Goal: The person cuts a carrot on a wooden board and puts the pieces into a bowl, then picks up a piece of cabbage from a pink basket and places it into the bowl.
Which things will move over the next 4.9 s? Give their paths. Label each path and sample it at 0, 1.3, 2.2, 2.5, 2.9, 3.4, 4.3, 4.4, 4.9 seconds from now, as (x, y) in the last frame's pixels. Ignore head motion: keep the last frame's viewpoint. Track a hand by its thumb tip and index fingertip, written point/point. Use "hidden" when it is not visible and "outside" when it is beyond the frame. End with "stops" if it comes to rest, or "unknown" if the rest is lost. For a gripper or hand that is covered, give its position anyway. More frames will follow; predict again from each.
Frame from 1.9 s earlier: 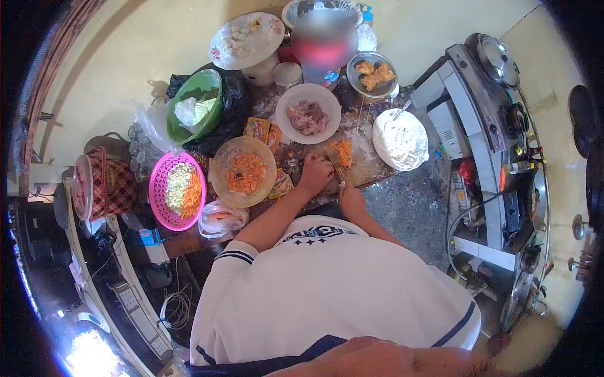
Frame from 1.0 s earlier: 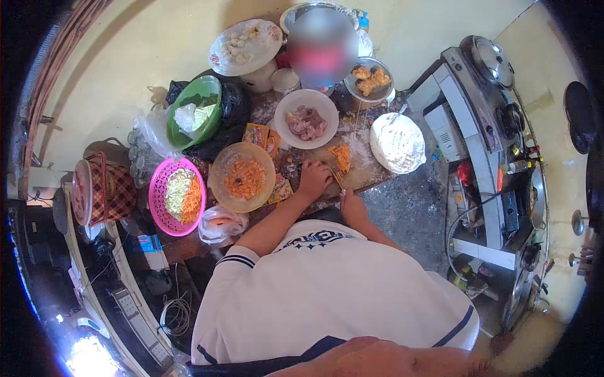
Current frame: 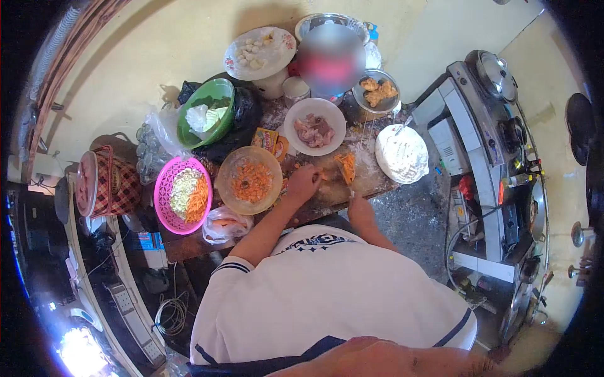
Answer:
left hand: (321, 178)/(320, 175) (329, 188)/(333, 184) (329, 189)/(333, 185) (330, 188)/(334, 184) (330, 189)/(333, 184) (331, 190)/(333, 184) (336, 184)/(342, 178) (321, 176)/(326, 167) (318, 169)/(321, 162)

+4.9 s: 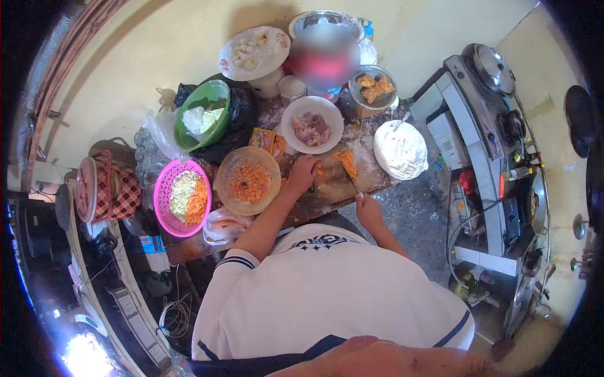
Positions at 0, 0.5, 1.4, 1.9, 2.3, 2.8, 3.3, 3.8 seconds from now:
kitchen knife: (356, 187) (350, 191) (343, 186) stops
carrot slice: (318, 170) (334, 178) stops
left hand: (316, 168)/(319, 160) (335, 179)/(336, 174) (333, 188)/(333, 184) stops
right hand: (359, 195)/(362, 202) (354, 201)/(359, 205) (349, 196)/(353, 200) (345, 194)/(350, 196) stops

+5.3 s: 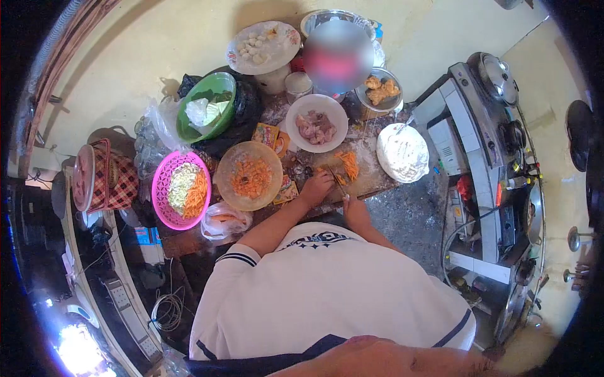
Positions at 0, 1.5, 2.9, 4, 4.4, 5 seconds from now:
kitchen knife: (341, 188) (339, 186) (337, 185) (354, 191) (371, 191) (371, 195)
left hand: (332, 189)/(332, 184) (327, 183)/(329, 179) (326, 183)/(327, 178) (352, 201)/(359, 183) (342, 194)/(344, 167) (351, 184)/(350, 150)
right hand: (344, 199)/(350, 202) (346, 195)/(349, 200) (342, 196)/(346, 202) (359, 197)/(364, 190) (378, 202)/(382, 204) (372, 205)/(373, 209)

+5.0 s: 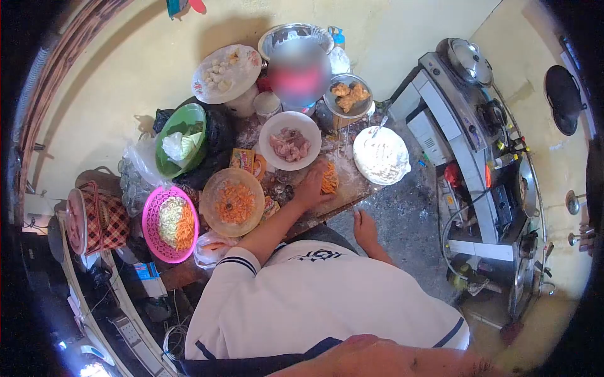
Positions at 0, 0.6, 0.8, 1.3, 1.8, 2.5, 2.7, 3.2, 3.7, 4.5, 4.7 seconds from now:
kitchen knife: (354, 204) (347, 201) (344, 198) (353, 192) (353, 194) (350, 191) (351, 192) (346, 190) (328, 176) (323, 177) (323, 177)
bunch of carrot strips: (328, 179) (321, 185) (324, 184) (326, 185) (328, 186) (321, 178) (319, 175) (314, 169) (226, 196) (177, 218) (184, 220)
left hand: (332, 196)/(326, 163) (325, 195)/(324, 172) (327, 198)/(323, 171) (332, 196)/(331, 173) (332, 197)/(337, 182) (336, 188)/(331, 184) (337, 181)/(330, 180) (317, 152)/(319, 159) (224, 181)/(225, 187) (179, 213)/(175, 214) (180, 220)/(178, 218)
right hand: (357, 213)/(358, 217) (350, 210)/(351, 213) (349, 208)/(349, 210) (359, 208)/(356, 209) (359, 210)/(356, 211) (357, 210)/(354, 210) (357, 209)/(355, 210) (352, 205)/(350, 207) (338, 184)/(343, 183) stops

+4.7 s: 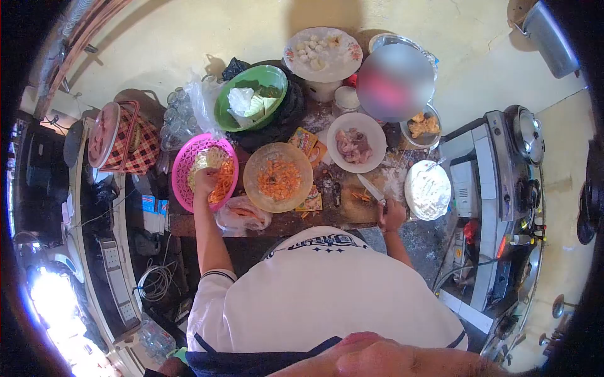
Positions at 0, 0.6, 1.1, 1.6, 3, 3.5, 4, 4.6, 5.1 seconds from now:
kitchen knife: (373, 189) (373, 189) (373, 189) (375, 190) (408, 244) hidden hidden hidden hidden
left hand: (216, 174)/(215, 171) (211, 187)/(208, 181) (223, 182)/(219, 178) (211, 180)/(210, 178) (276, 161)/(268, 149) (370, 200)/(373, 187) (374, 198)/(374, 192) (370, 197)/(371, 193) (221, 176)/(221, 173)
right hand: (380, 202)/(387, 201) (381, 202)/(387, 202) (380, 202)/(387, 200) (382, 203)/(387, 200) (407, 246)/(406, 249) (426, 268)/(424, 272) (440, 271)/(437, 276) (423, 279)/(420, 282) (392, 262)/(391, 267)

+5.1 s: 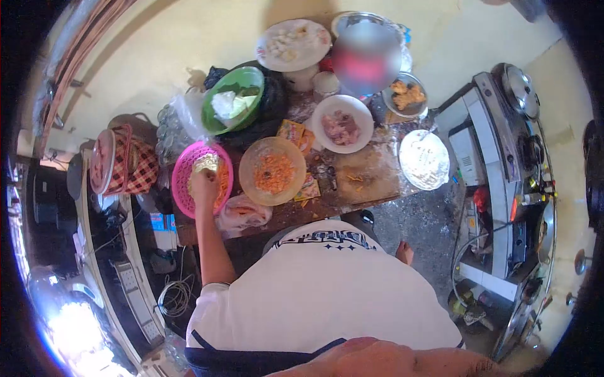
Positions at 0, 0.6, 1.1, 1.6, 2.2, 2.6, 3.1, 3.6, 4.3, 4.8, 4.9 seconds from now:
kitchen knife: hidden hidden hidden hidden hidden hidden hidden (388, 234) (387, 245) (378, 240) (377, 241)
left hand: (215, 177)/(215, 174) (236, 167)/(236, 149) (361, 190)/(362, 180) (365, 184)/(363, 183) (338, 173)/(337, 170) (195, 179)/(193, 178) (250, 214)/(253, 210) (244, 212)/(239, 204) (250, 216)/(244, 205) (244, 206)/(246, 201) (241, 207)/(243, 203)
right hand: (402, 239)/(402, 244) (394, 248)/(396, 252) (394, 266)/(391, 272) (402, 259)/(401, 265) (410, 248)/(410, 255) (400, 236)/(401, 242) (385, 232)/(387, 239) (391, 237)/(389, 249) (392, 249)/(392, 260) (382, 241)/(385, 253) (377, 245)/(384, 252)

